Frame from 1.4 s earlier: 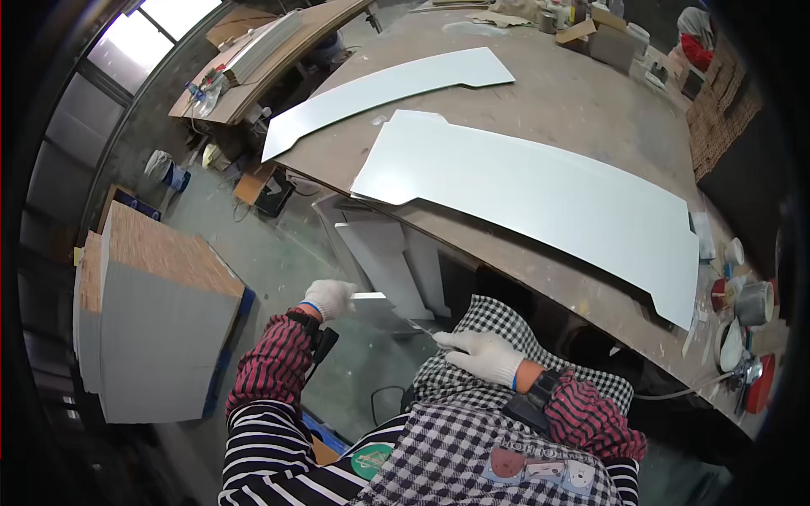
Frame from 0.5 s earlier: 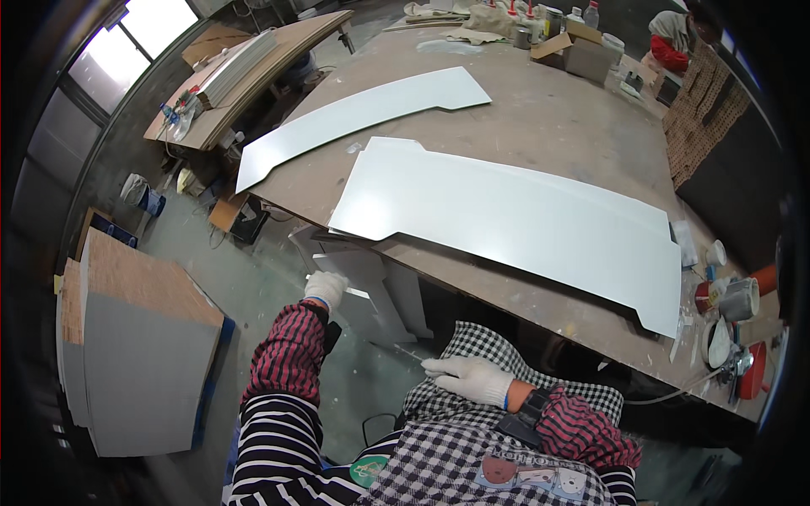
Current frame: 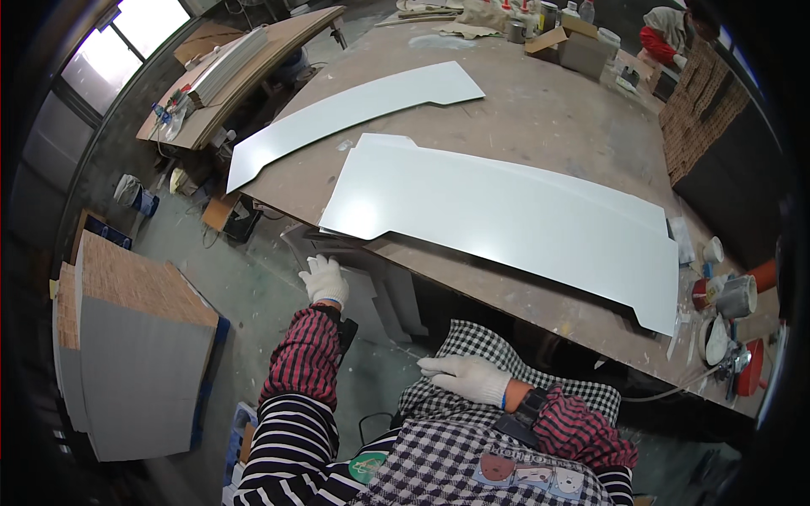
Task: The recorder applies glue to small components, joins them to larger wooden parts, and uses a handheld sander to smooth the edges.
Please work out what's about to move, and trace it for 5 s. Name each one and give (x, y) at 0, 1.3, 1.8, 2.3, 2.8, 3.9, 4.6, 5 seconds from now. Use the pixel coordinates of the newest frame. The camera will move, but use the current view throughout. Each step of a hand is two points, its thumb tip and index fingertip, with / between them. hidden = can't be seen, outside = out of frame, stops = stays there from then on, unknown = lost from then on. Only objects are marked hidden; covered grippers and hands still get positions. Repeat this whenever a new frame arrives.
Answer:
white shaped wooden panel: (354, 304) (354, 297) (379, 311) stops
white shaped wooden panel with groove: (506, 221) (506, 221) (506, 221) (506, 221) (506, 221) (495, 247) stops
left hand: (341, 281)/(329, 261) (347, 289)/(334, 266) (368, 306)/(347, 284) (305, 231)/(290, 220) (312, 212)/(298, 201) (297, 237)/(300, 242) (295, 255)/(299, 251) (292, 268)/(307, 261)
right hand: (434, 379)/(423, 364) (434, 380)/(422, 365) (431, 376)/(418, 365) (444, 368)/(431, 362) (633, 348)/(627, 337) (643, 312)/(657, 296) (510, 313)/(515, 271) (587, 270)/(605, 238)

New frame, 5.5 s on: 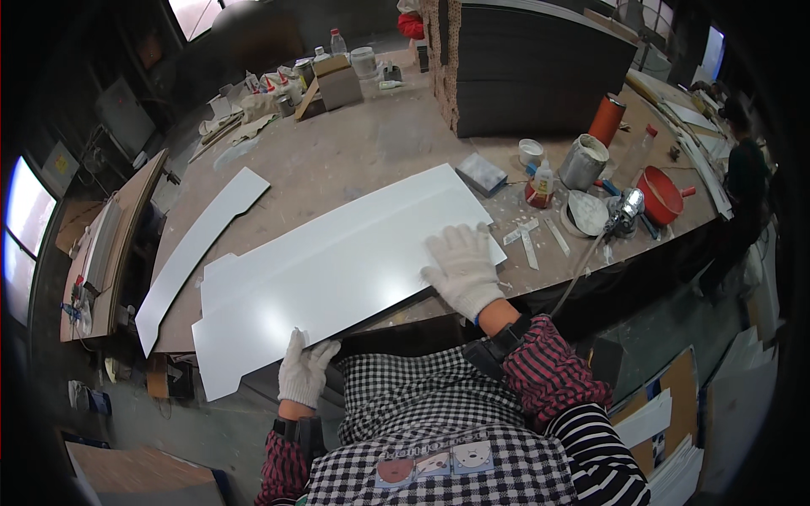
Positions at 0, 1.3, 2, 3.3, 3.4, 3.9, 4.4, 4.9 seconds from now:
white shaped wooden panel with groove: (342, 288) (322, 254) (356, 274) (345, 276) (342, 277) (346, 276) (364, 275) (359, 274)
thin metal scraper blade: (528, 245) (528, 245) (528, 245) (526, 239) (526, 241) (536, 233) (449, 269) (388, 295)
left hand: (292, 332)/(308, 331) (266, 220)/(283, 226) (336, 331)/(329, 339) (305, 333)/(302, 351) (304, 334)/(300, 351) (307, 332)/(302, 349) stops
right hand: (427, 273)/(435, 245) (413, 386)/(410, 375) (390, 415)/(399, 405) (528, 249)/(534, 244) (528, 252)/(535, 251) (538, 241)/(544, 238) (459, 279)/(453, 277) (409, 308)/(392, 288)

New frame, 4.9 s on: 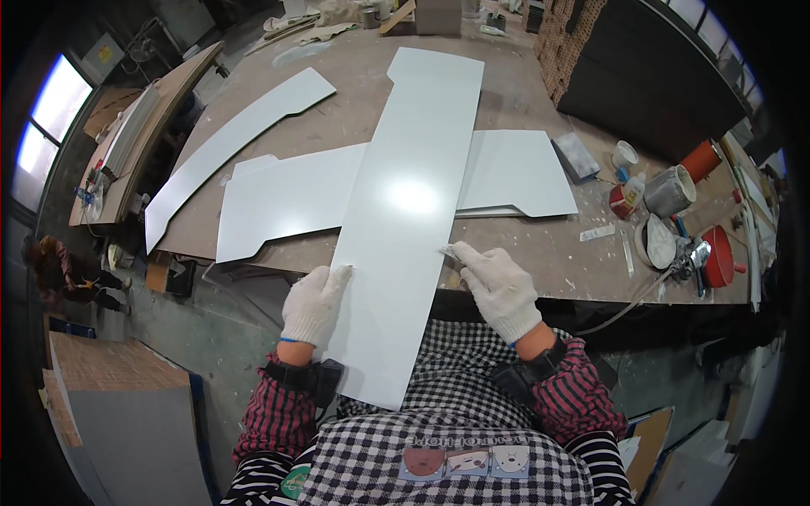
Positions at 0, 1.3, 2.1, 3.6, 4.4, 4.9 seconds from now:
thin metal scraper blade: (451, 253) (450, 252) (449, 254) (451, 244) (453, 245) (463, 270)
right hand: (467, 274)/(457, 245) (481, 267)/(460, 247) (482, 273)/(461, 253) (479, 261)/(460, 241) (473, 267)/(459, 244) (474, 283)/(469, 265)

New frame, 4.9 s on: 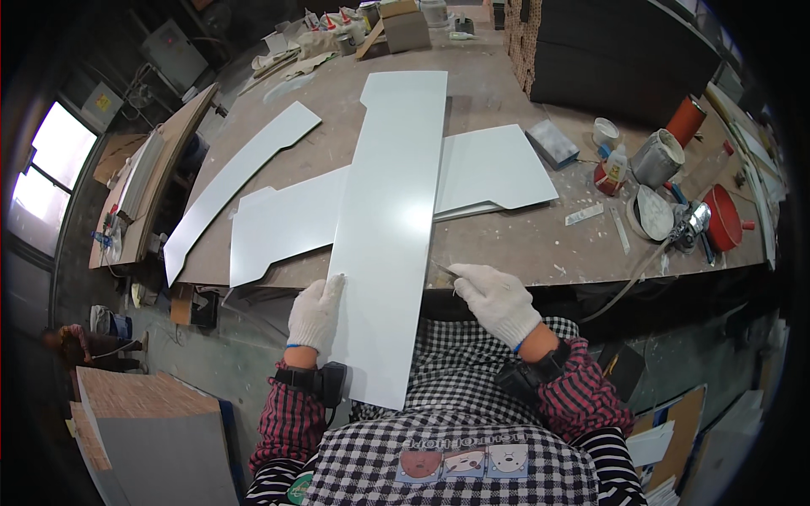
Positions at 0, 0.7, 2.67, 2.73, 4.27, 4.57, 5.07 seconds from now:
white shaped wooden panel with groove: (389, 228) (385, 232) (391, 231) (393, 230) (346, 227) (346, 231) (345, 236)
thin metal scraper blade: (447, 269) (565, 224) (586, 229) stops
left hand: (337, 276)/(330, 296) (342, 283)/(328, 298) (241, 286)/(252, 263) (241, 288)/(252, 263) (443, 254)/(442, 222) (441, 257)/(446, 230) (439, 257)/(450, 234)
right hand: (459, 281)/(454, 265) (571, 235)/(574, 215) (549, 245)/(549, 207) (545, 254)/(541, 215) (528, 238)/(511, 232) (530, 243)/(515, 236) (543, 244)/(525, 231)

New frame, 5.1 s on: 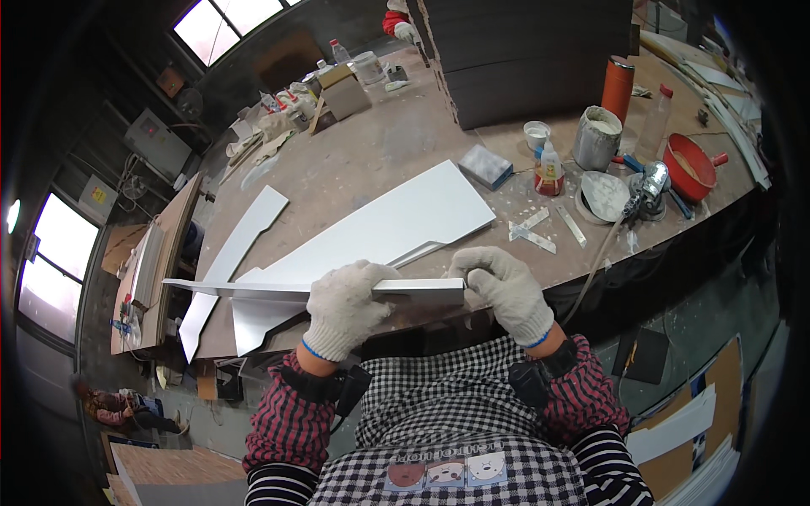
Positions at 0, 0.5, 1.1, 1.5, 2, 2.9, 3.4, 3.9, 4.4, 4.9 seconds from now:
white shaped wooden panel with groove: (299, 301) (298, 303) (299, 303) (298, 303) (297, 305) (325, 339) (324, 341) (332, 336) (312, 334) (302, 336)
thin metal scraper blade: (571, 225) (571, 225) (571, 225) (571, 225) (571, 225) (571, 225) (571, 225) (571, 225) (588, 208) hidden
left hand: (384, 302)/(389, 280) (385, 307)/(390, 281) (385, 305)/(390, 281) (388, 304)/(391, 281) (386, 308)/(391, 284) (399, 364)/(415, 343) (410, 361)/(421, 341) (405, 354)/(420, 335) (415, 355)/(427, 331) (431, 351)/(433, 330)
right hand: (469, 268)/(455, 260) (493, 250)/(465, 252) (487, 265)/(479, 256) (484, 289)/(477, 272) (472, 310)/(470, 276) (459, 335)/(445, 323) (469, 336)/(452, 319) (546, 270)/(544, 250) (589, 216)/(593, 208) (607, 220)/(613, 214)

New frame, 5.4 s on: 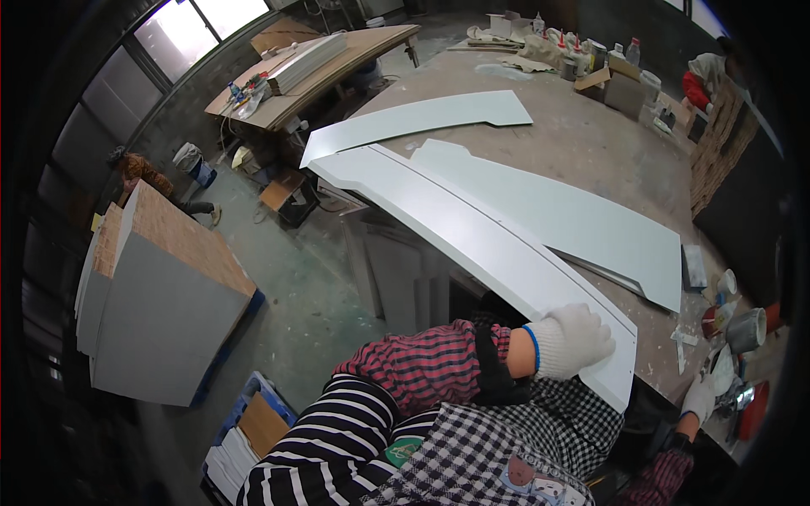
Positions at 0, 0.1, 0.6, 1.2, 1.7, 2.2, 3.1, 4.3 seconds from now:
white shaped wooden panel with groove: (478, 243) (484, 242) (506, 255) (534, 277) (531, 276) (531, 278) (491, 247) (513, 235)
thin metal scraper blade: hidden hidden (702, 377) (643, 386) (639, 395) (651, 400) (658, 331) (672, 274)
left hand: (575, 357)/(590, 343) (574, 357)/(588, 344) (574, 352)/(597, 344) (585, 338)/(606, 334) (583, 338)/(604, 333) (583, 339)/(605, 336) (610, 322)/(619, 311) (365, 251)/(377, 226)
right hand: (700, 379)/(705, 380) (699, 377)/(703, 381) (694, 389)/(699, 378) (632, 408)/(643, 394) (635, 405)/(650, 388) (642, 410)/(654, 399) (656, 346)/(646, 346) (671, 292)/(664, 294)

